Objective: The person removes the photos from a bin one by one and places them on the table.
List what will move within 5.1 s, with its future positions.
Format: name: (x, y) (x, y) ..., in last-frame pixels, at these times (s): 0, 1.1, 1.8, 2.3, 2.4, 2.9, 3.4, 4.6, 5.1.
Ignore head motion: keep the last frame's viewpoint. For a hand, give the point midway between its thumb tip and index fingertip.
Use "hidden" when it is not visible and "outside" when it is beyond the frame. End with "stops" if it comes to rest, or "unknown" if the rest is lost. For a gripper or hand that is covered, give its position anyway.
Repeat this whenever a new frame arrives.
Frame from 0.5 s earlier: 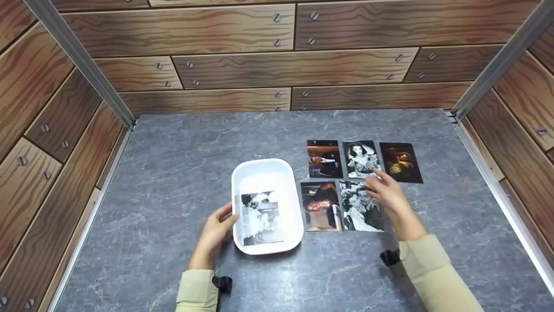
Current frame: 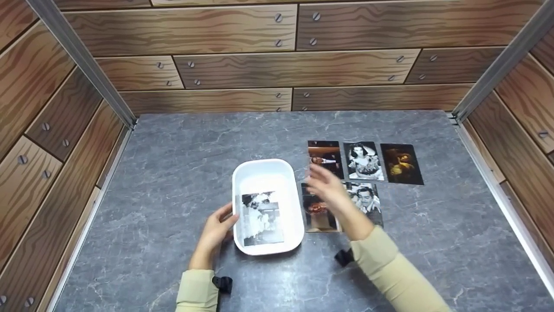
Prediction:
black-and-white photo of figures in white: (262, 218) (261, 218) (261, 218) (260, 215) (259, 214) (264, 200) (315, 183) (406, 207) (404, 209)
right hand: (316, 177) (282, 208) (281, 207) (282, 208) (282, 208) (289, 194) (337, 182) (422, 206) (426, 212)

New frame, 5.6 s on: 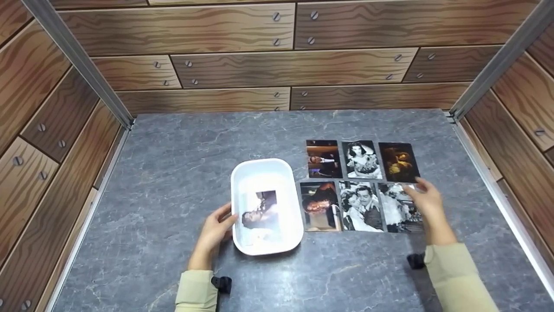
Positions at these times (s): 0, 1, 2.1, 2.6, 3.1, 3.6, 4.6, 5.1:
color photo of a long-haired person: (261, 217) (261, 217) (258, 217) (258, 214) (259, 207) (294, 184) hidden hidden
right hand: (413, 185) (285, 191) (277, 209) (279, 207) (282, 202) (317, 182) unknown

